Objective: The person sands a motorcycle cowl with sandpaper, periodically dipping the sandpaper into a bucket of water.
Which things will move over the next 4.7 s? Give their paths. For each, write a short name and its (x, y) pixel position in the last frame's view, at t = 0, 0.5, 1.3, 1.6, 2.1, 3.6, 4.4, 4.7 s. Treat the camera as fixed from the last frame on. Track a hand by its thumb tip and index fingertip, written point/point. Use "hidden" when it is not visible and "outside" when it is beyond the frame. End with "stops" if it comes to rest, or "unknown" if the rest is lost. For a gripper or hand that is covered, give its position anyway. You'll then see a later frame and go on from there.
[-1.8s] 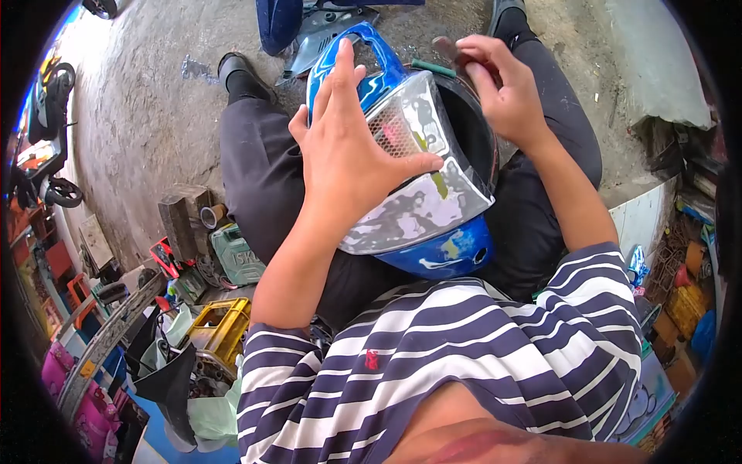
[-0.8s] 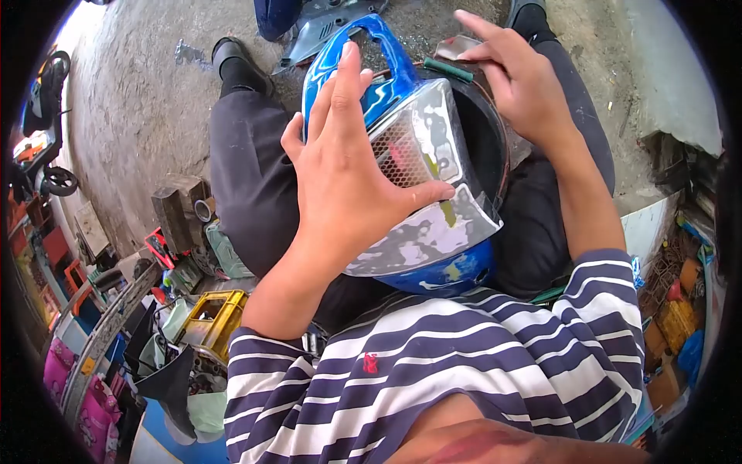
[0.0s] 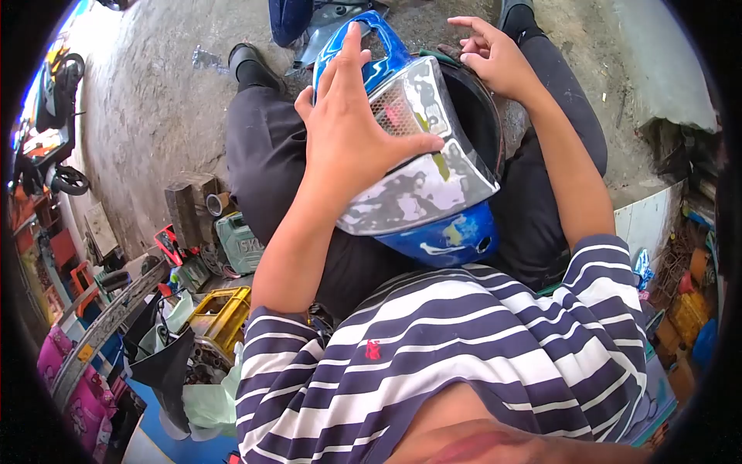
blue and grey motorcycle cowl: (397, 148) (417, 169) (428, 173) (420, 174) (414, 170) (373, 168) (368, 169) (377, 168)
small piece of sandpaper: (454, 51) (503, 99) (497, 99) (499, 104) (496, 104) (503, 121) stops
left hand: (431, 146)/(347, 28) (434, 143)/(361, 31) (435, 144)/(372, 32) (435, 144)/(377, 30) (438, 143)/(389, 32) (395, 156)/(376, 96) (401, 155)/(379, 104) (406, 159)/(383, 113)
right hand: (466, 57)/(449, 22) (502, 90)/(500, 47) (490, 91)/(483, 62) (484, 87)/(481, 65) (480, 85)/(485, 53) (415, 108)/(417, 106) (439, 103)/(442, 126) (398, 70)/(395, 84)

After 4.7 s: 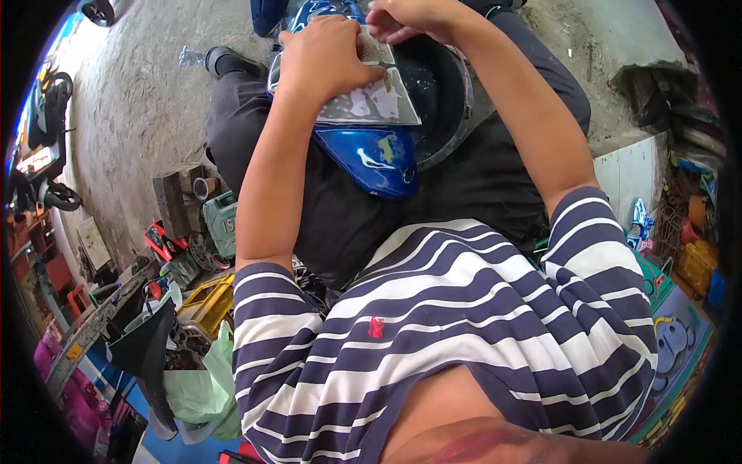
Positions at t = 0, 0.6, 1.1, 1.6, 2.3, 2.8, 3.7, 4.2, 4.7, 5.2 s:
blue and grey motorcycle cowl: (351, 87) (347, 88) (347, 86) (346, 87) (341, 87) (341, 79) (351, 81) (355, 80) (350, 79) (357, 73)
left hand: (376, 74)/(353, 41) (381, 72)/(365, 32) (374, 67)/(362, 31) (370, 61)/(358, 39) (351, 44)/(346, 27) (334, 67)/(333, 42) (354, 79)/(356, 64) (347, 68)/(344, 50) (349, 65)/(352, 43) (349, 55)/(353, 38)
right hand: (364, 13)/(363, 26) (403, 84)/(406, 85) (401, 51)/(404, 66) (367, 9)/(370, 31) (384, 99)/(384, 102) (359, 15)/(365, 37) (381, 83)/(384, 91) (343, 11)/(350, 36) (410, 54)/(408, 64) (388, 71)/(395, 81)

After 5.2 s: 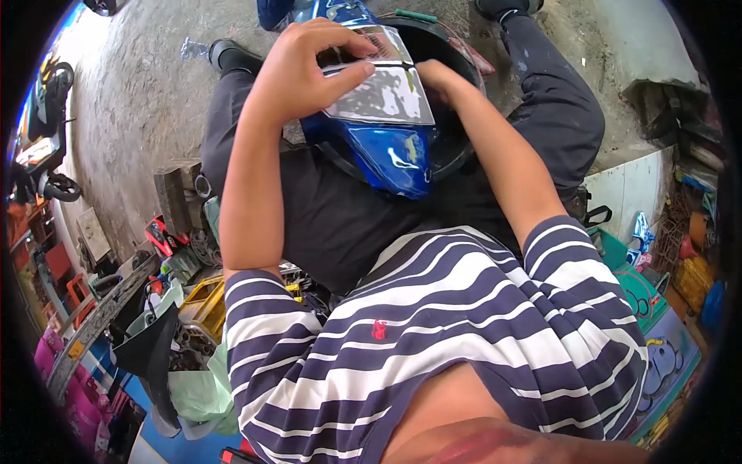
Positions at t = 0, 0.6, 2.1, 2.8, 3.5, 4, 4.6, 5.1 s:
small piece of sandpaper: (480, 61) (480, 61) (480, 61) (480, 61) (480, 61) (474, 58) (467, 53) (467, 52)
left hand: (361, 68)/(365, 49) (353, 67)/(362, 50) (361, 55)/(361, 39) (364, 58)/(359, 38) (367, 59)/(365, 29) (367, 64)/(353, 42) (383, 60)/(364, 35) (390, 58)/(370, 30)
right hand: (398, 74)/(404, 85) (392, 22)/(400, 34) (404, 45)/(404, 53) (390, 85)/(389, 84) (390, 100)/(396, 100) (414, 43)/(426, 64) (466, 37)/(458, 38) (460, 50)/(454, 45)

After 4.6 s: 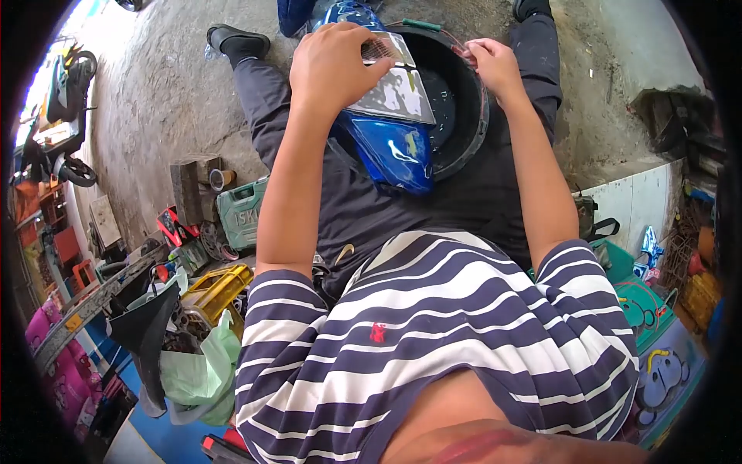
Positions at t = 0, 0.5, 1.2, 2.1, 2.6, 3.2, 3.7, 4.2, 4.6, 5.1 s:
blue and grey motorcycle cowl: (373, 88) (376, 87) (386, 93) (382, 54) (376, 55) (384, 67) (381, 58) stops
small piece of sandpaper: (468, 58) (471, 59) (446, 30) (419, 57) (416, 58) (444, 59) (425, 53) (417, 58) stops
left hand: (385, 60)/(369, 38) (391, 59)/(375, 34) (412, 88)/(402, 54) (399, 105)/(401, 55) (403, 101)/(399, 54) (401, 95)/(397, 50) stops
right hand: (468, 44)/(462, 46) (466, 58)/(460, 54) (449, 36)/(445, 31) (421, 70)/(418, 62) (420, 68)/(420, 66) (440, 72)/(437, 63) (429, 64)/(427, 65) (424, 64)/(421, 62) stops

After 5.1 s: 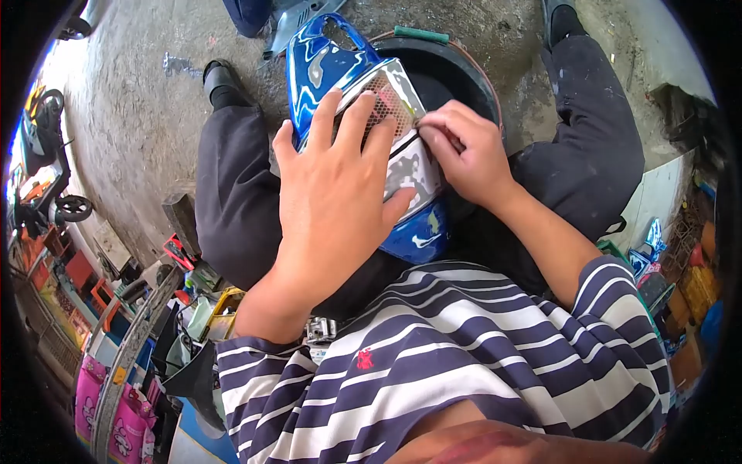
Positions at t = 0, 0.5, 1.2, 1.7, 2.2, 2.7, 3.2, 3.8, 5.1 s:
blue and grey motorcycle cowl: (366, 138) (365, 137) (370, 150) (364, 156) (375, 147) (372, 146) (370, 145) (373, 162) (367, 174)
small piece of sandpaper: (420, 123) (426, 108) (407, 116) (420, 95) (425, 95) (416, 92) (402, 98) (461, 109) (402, 111)
left hand: (398, 187)/(389, 120) (396, 187)/(388, 121) (387, 190)/(387, 122) (384, 178)/(377, 117) (392, 176)/(381, 115) (392, 170)/(375, 117) (396, 164)/(376, 116) (403, 177)/(384, 114) (402, 174)/(368, 131)
right hand: (427, 130)/(425, 125) (430, 111)/(432, 108) (415, 118)/(412, 112) (428, 102)/(426, 95) (437, 99)/(436, 88) (420, 95)/(424, 92) (409, 102)/(409, 96) (469, 118)/(474, 109) (405, 113)/(412, 103)

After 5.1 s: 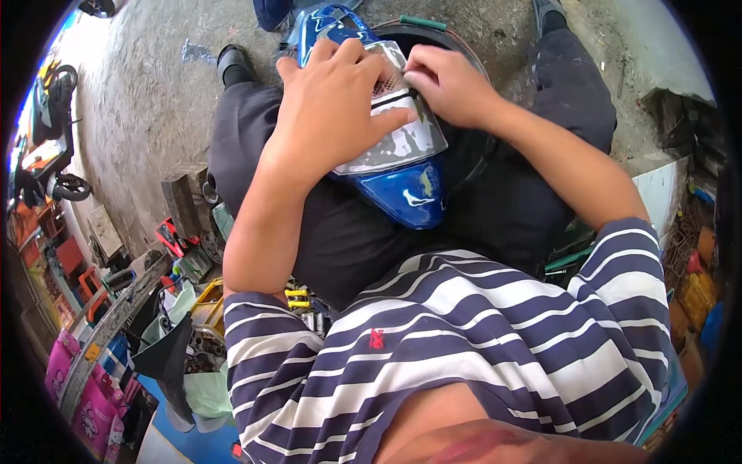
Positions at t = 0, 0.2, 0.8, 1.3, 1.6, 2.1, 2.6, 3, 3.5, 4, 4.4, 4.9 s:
blue and grey motorcycle cowl: (371, 114) (370, 113) (370, 118) (376, 122) (367, 107) (357, 81) (363, 82) stops
left hand: (402, 115)/(375, 77) (400, 115)/(372, 79) (400, 107)/(373, 79) (406, 106)/(376, 78) (397, 104)/(372, 77) (385, 106)/(372, 75) stops
right hand: (407, 75)/(414, 69) (416, 70)/(419, 69) (405, 66)/(410, 65) (404, 91)/(405, 83) (410, 76)/(410, 72) (414, 90)/(413, 85) (421, 78)/(418, 73) (422, 82)/(420, 77) (411, 89)/(407, 84) (418, 81)/(415, 77) (412, 83)/(409, 77) (418, 73)/(411, 68)

